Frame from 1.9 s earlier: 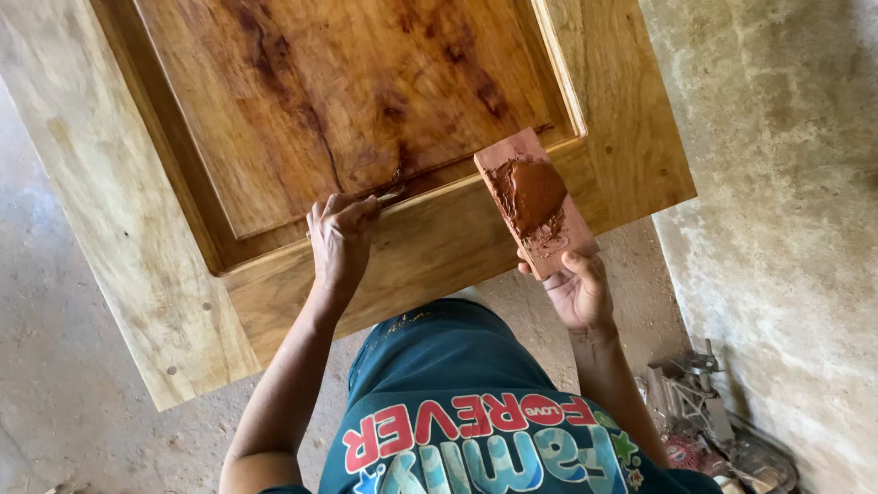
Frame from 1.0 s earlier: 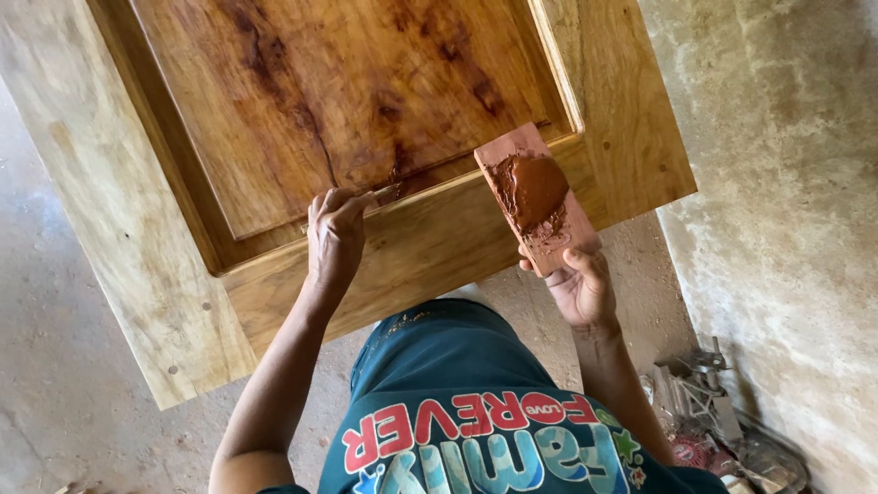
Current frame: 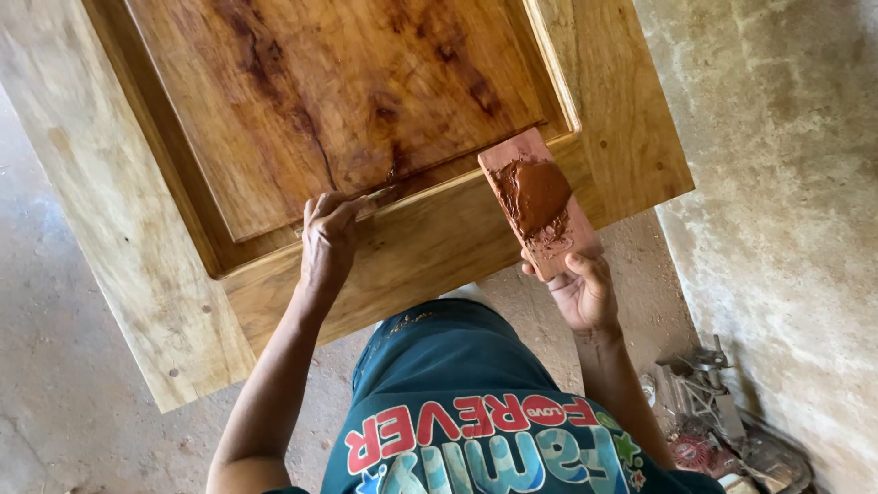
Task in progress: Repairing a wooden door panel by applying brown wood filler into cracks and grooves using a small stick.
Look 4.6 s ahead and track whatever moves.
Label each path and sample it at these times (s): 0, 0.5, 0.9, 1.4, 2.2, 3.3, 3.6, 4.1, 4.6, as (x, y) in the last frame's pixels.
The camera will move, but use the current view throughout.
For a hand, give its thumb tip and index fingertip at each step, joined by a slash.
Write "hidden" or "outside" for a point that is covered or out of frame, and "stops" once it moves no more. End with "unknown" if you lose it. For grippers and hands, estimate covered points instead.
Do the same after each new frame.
pink wooden board with brown filler: (539, 203) (538, 203) (539, 201) (539, 201) (537, 185) (538, 145) (539, 150) (540, 162) (539, 171)
right hand: (569, 259)/(566, 227) (568, 257)/(565, 223) (571, 256)/(566, 224) (569, 255)/(566, 222) (572, 242)/(564, 209) (580, 193)/(572, 165) (581, 202)/(572, 174) (579, 218)/(568, 182) (575, 228)/(567, 191)

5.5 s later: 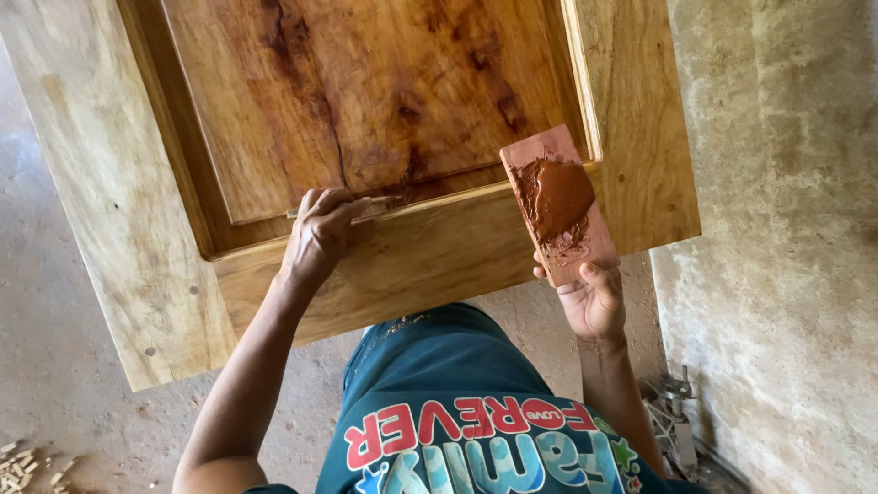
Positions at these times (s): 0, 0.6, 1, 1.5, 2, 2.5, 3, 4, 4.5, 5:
small wooden applicator stick: (354, 204) (366, 184) (366, 194) (364, 201) (329, 182) (307, 200) (419, 207) (384, 236) (405, 229) (330, 224)
pink wooden board with brown filler: (558, 204) (568, 195) (571, 193) (568, 197) (571, 197) (553, 195) (504, 214) (480, 212) (493, 203) (438, 218)
left hand: (357, 208)/(369, 203) (372, 186)/(381, 187) (372, 197)/(384, 198) (366, 202)/(380, 204) (317, 187)/(333, 182) (317, 200)/(321, 192) (414, 206)/(419, 202) (387, 241)/(383, 236) (404, 233)/(402, 228) (332, 233)/(332, 216)
right hand: (583, 267)/(583, 227) (597, 259)/(593, 219) (600, 254)/(597, 213) (597, 260)/(595, 220) (599, 261)/(596, 220) (584, 255)/(577, 212) (545, 272)/(563, 280) (523, 250)/(510, 219) (539, 244)/(526, 209) (480, 270)/(475, 241)

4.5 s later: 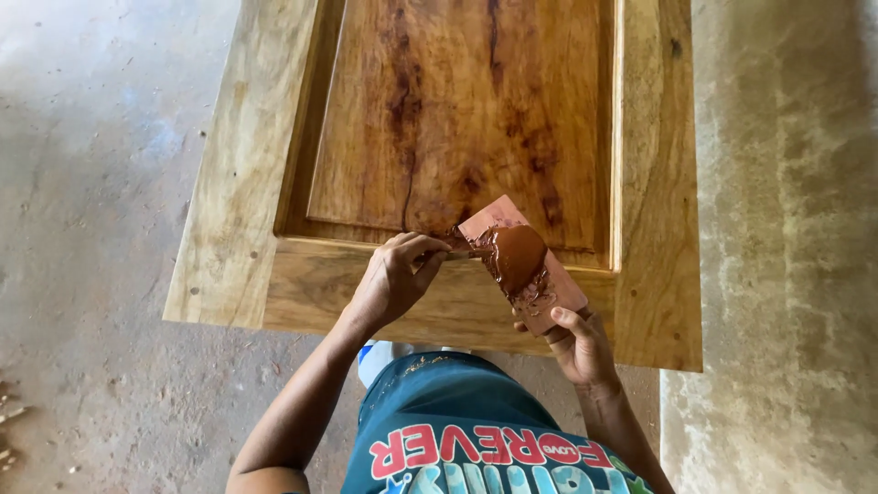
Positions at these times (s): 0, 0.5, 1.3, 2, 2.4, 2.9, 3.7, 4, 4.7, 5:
small wooden applicator stick: (447, 254) (395, 226) (363, 206) (383, 215) (375, 227) (373, 265) (353, 234) (349, 234) (367, 231) (370, 233)
pink wooden board with brown filler: (523, 265) (476, 256) (460, 274) (435, 272) (428, 276) (433, 288) (549, 361) (570, 333) (595, 269) (594, 262)
left hand: (445, 257)/(445, 252) (394, 233)/(399, 220) (371, 210)/(379, 214) (380, 214)/(387, 212) (379, 232)/(385, 231) (370, 265)/(381, 263) (351, 242)/(359, 232) (347, 239)/(355, 231) (371, 235)/(376, 228) (373, 237)/(379, 228)
right hand: (552, 310)/(548, 279) (496, 308)/(499, 283) (464, 341)/(467, 324) (437, 325)/(445, 310) (430, 328)/(437, 311) (446, 341)/(449, 321) (539, 422)/(560, 386) (569, 404)/(578, 362) (622, 327)/(616, 288) (623, 320)/(616, 283)

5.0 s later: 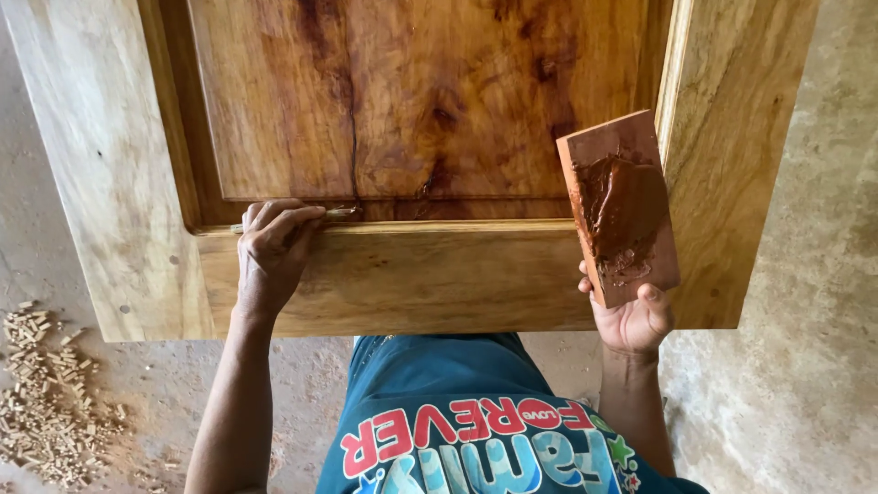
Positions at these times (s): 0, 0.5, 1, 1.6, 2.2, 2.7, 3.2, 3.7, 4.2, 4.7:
pink wooden board with brown filler: (617, 209) (614, 209) (608, 214) (607, 226) (612, 234) (614, 232) (610, 233) stops
right hand: (646, 292)/(644, 235) (643, 294)/(641, 236) (634, 299)/(636, 240) (629, 315)/(634, 253) (632, 324)/(637, 262) (632, 322)/(639, 261) (632, 324)/(638, 263) stops

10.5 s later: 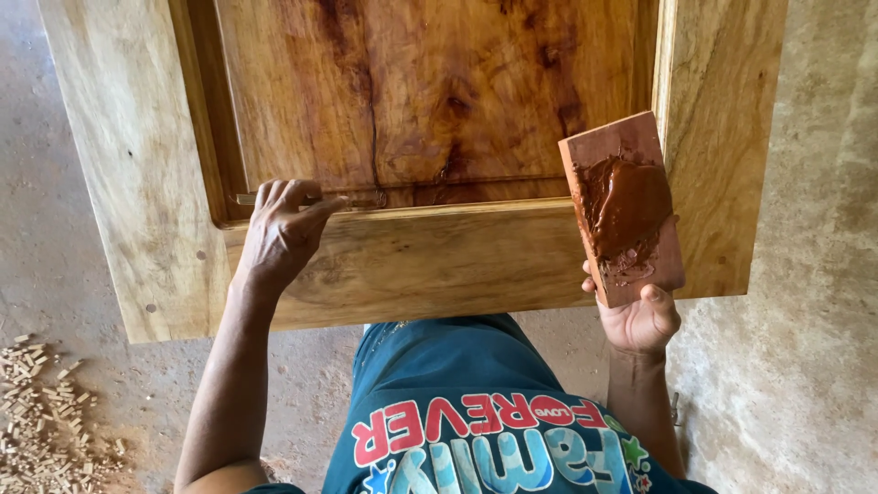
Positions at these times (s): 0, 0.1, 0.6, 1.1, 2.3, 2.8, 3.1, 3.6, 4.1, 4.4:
small wooden applicator stick: (318, 200) (320, 200) (321, 200) (327, 202) (331, 208) (325, 217) (314, 213) (438, 263) (463, 264) (471, 247)
pink wooden board with brown filler: (621, 209) (620, 208) (620, 210) (617, 210) (617, 211) (612, 213) (580, 217) (528, 230) (552, 224) (547, 226)
left hand: (329, 205)/(343, 205) (332, 204)/(345, 205) (336, 202)/(347, 205) (343, 206)/(352, 205) (344, 210)/(356, 209) (320, 216)/(328, 208) (300, 216)/(306, 202) (434, 269)/(447, 259) (465, 268)/(477, 256) (477, 249)/(486, 239)
right hand: (650, 291)/(649, 232) (649, 291)/(648, 232) (649, 293)/(647, 233) (647, 293)/(647, 233) (642, 293)/(646, 232) (632, 297)/(639, 234) (609, 288)/(610, 216) (557, 290)/(551, 241) (577, 287)/(577, 247) (573, 292)/(571, 269)

